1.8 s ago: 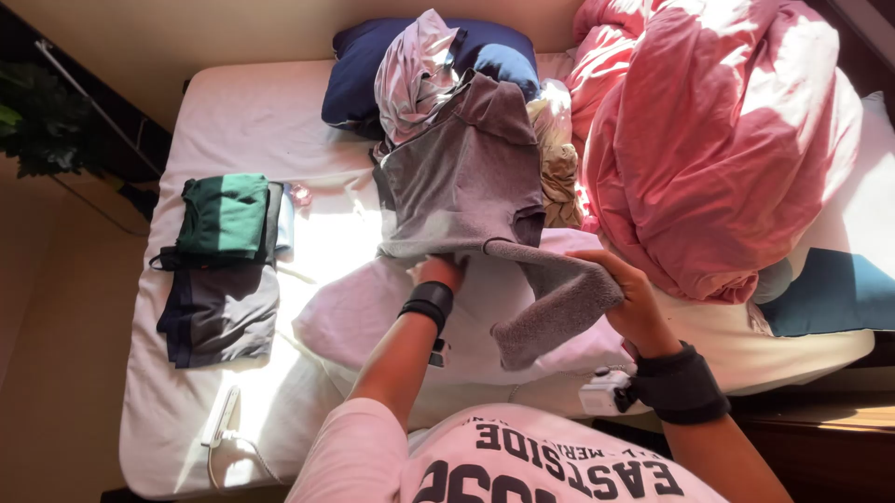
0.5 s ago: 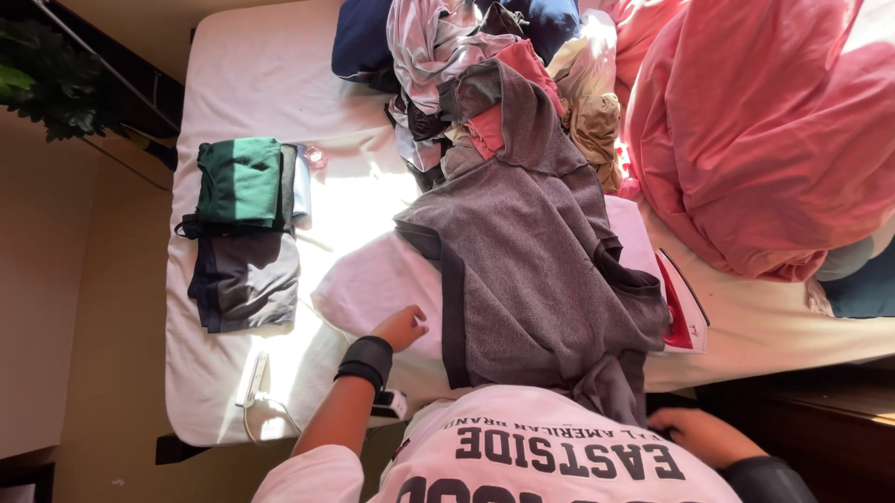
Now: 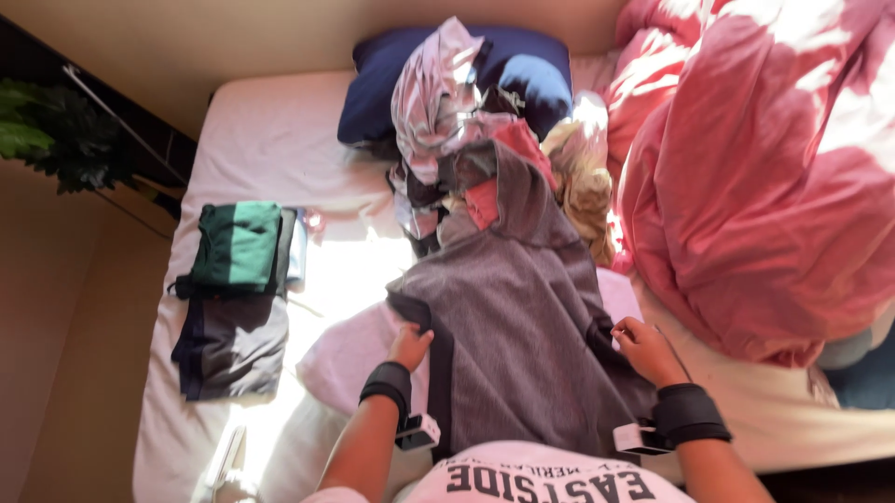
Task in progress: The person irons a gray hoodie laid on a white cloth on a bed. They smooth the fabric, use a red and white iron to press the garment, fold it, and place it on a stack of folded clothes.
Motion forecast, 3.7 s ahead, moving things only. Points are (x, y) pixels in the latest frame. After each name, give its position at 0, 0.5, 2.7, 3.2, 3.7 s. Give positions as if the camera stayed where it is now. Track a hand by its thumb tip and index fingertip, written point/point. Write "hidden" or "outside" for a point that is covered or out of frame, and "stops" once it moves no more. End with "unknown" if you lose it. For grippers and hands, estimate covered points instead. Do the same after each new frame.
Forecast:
gray hoodie: (517, 321) (506, 292) (540, 381) (585, 163) (556, 150)
left hand: (432, 331)/(415, 324) (447, 336)/(424, 327) (228, 419)/(231, 389) (283, 77)/(286, 83) (236, 173)/(237, 180)
right hand: (614, 334)/(613, 333) (585, 315)/(605, 306) unknown

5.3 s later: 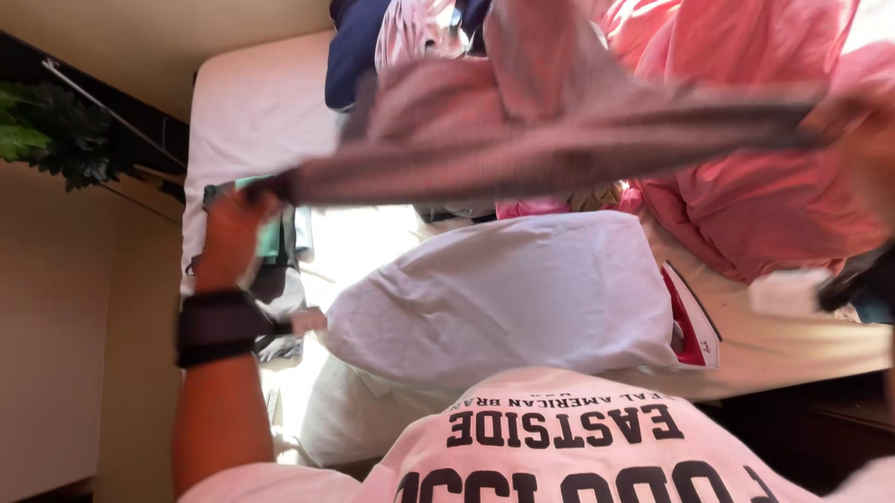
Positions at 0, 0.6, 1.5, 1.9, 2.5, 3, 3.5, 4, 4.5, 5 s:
gray hoodie: (538, 126) (509, 259) (516, 270) (521, 267) (521, 263) (520, 258) (537, 255) (521, 257) (510, 256) (509, 255)
left hand: (267, 199)/(267, 196) (386, 338)/(372, 332) (394, 340)/(380, 329) (382, 341)/(386, 316) (458, 276)/(458, 256) (558, 231)/(578, 217) (466, 213)/(459, 218) (379, 274)/(385, 265) (397, 366)/(397, 337) (386, 371)/(393, 322)

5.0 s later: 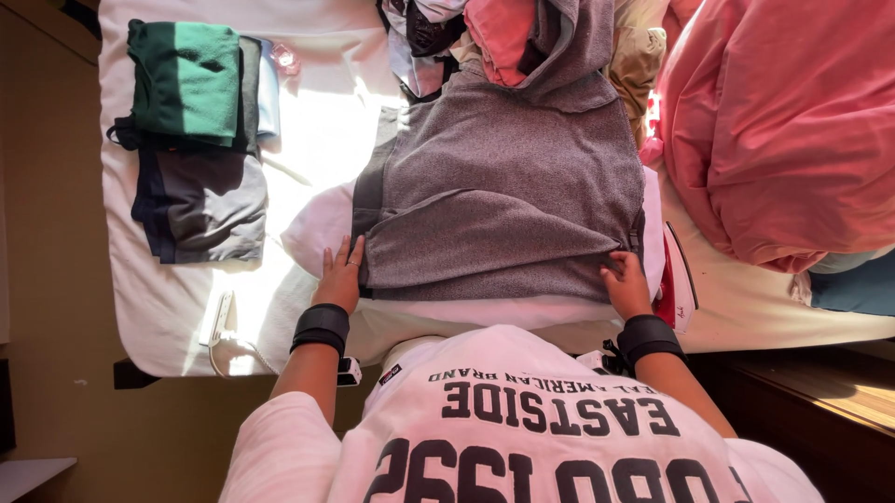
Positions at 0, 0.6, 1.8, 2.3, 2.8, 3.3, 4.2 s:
red and white iron: (675, 277) (675, 277) (684, 302) (671, 313) (412, 259) (433, 280) (558, 258)
left hand: (352, 286)/(363, 236) (346, 286)/(350, 237) (354, 280)/(326, 268) (366, 283)/(347, 273) (363, 286)/(347, 271) (360, 289)/(350, 274) (370, 282)/(360, 270)
right hand: (602, 270)/(610, 255) (605, 272)/(616, 254) (665, 332)/(668, 298) (675, 348)/(689, 338) (430, 271)/(433, 252) (448, 293)/(453, 271) (567, 267)/(586, 262)

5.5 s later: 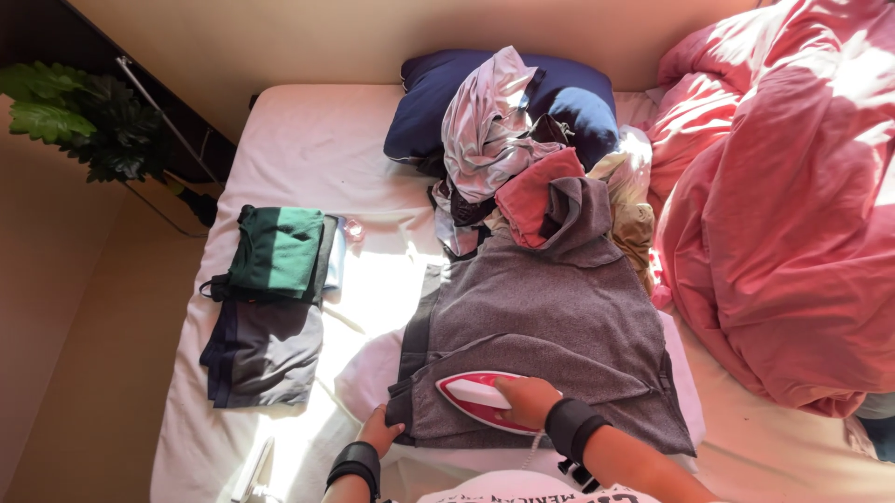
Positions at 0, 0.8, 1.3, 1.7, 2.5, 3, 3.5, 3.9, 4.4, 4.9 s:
gray hoodie: (538, 335) (538, 335) (538, 335) (530, 338) (520, 330) stops
red and white iron: (487, 400) (628, 421) (649, 425) (679, 418) (684, 433) (514, 366) (492, 373) (527, 391) (507, 387) (526, 394)
left hand: (403, 424)/(394, 409) (397, 426)/(390, 412) (396, 425)/(388, 409) (415, 398)/(399, 395) (532, 391)/(523, 363) (452, 421)/(452, 373) (434, 434)/(414, 368) stops
right hand: (501, 413)/(504, 388) (632, 435)/(652, 435) (651, 432)/(670, 444) (681, 445)/(695, 460) (686, 476)/(709, 485) (534, 403)/(539, 379) (533, 400)/(534, 376) (571, 414)/(567, 383) (553, 411)/(544, 385) (560, 417)/(554, 388)

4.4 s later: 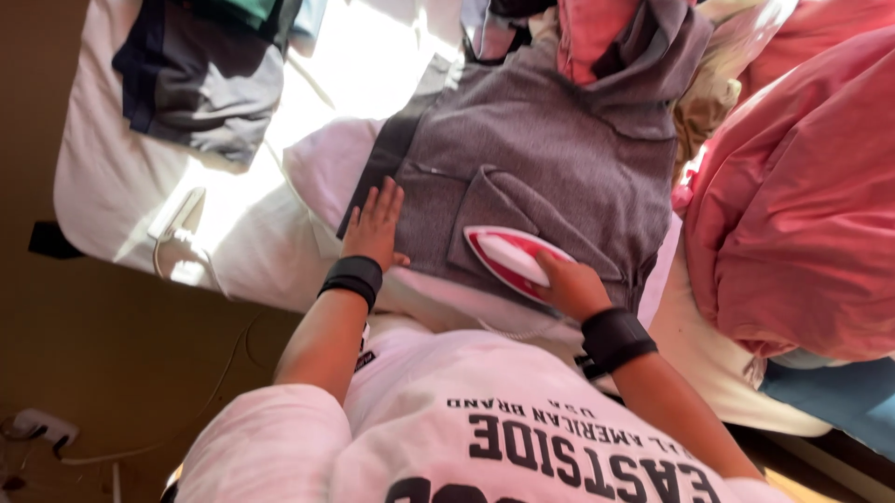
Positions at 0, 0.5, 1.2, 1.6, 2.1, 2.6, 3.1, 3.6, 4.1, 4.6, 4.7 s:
gray hoodie: (524, 182) (524, 182) (524, 182) (524, 182) (524, 182) (526, 180) (515, 212) (505, 212) stops
red and white iron: (517, 261) (536, 277) (621, 304) (716, 354) (696, 332) (689, 314) stops
left hand: (405, 265)/(398, 190) (404, 265)/(396, 188) (402, 257)/(398, 182) (402, 265)/(413, 194) (377, 234)/(332, 185) (379, 206)/(350, 185) (357, 228)/(347, 208) (348, 236)/(337, 221) (388, 163)/(379, 140) (533, 123)/(528, 101) (542, 124)/(537, 100)
right hand: (537, 286)/(539, 259) (542, 294)/(547, 265) (600, 314)/(621, 315) (659, 349)/(683, 349) (624, 336)/(627, 321) (612, 312)/(633, 312) (631, 341)/(628, 337) (609, 344)/(608, 341) (649, 299)/(656, 297) (671, 159)/(681, 157) (662, 149)/(679, 144)

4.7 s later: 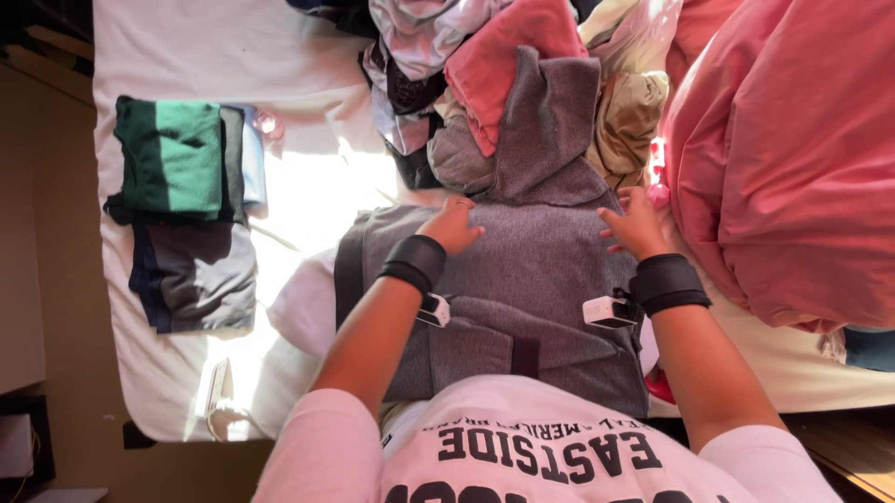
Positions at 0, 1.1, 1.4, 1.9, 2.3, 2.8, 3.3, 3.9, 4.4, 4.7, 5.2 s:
gray hoodie: (503, 286) (505, 287) (495, 296) (488, 310) (487, 305) (484, 304) (494, 307) (486, 301) stops
left hand: (481, 232)/(470, 208) (460, 233)/(459, 207) (378, 256)/(381, 235) (372, 356)/(384, 344) (386, 367)/(385, 342) (398, 373)/(388, 343) (399, 368)/(388, 341) (396, 364)/(388, 335) (380, 349)/(384, 336) (377, 343)/(382, 331) (385, 357)/(373, 331)
right hand: (601, 211)/(618, 194) (628, 240)/(616, 228) (635, 282)/(626, 270) (615, 349)/(612, 335) (589, 299)/(609, 279) (582, 255)/(581, 247) (632, 306)/(626, 301) (589, 384)/(606, 355) (630, 400)/(626, 392) (625, 408)/(619, 398) (622, 425)/(616, 417)

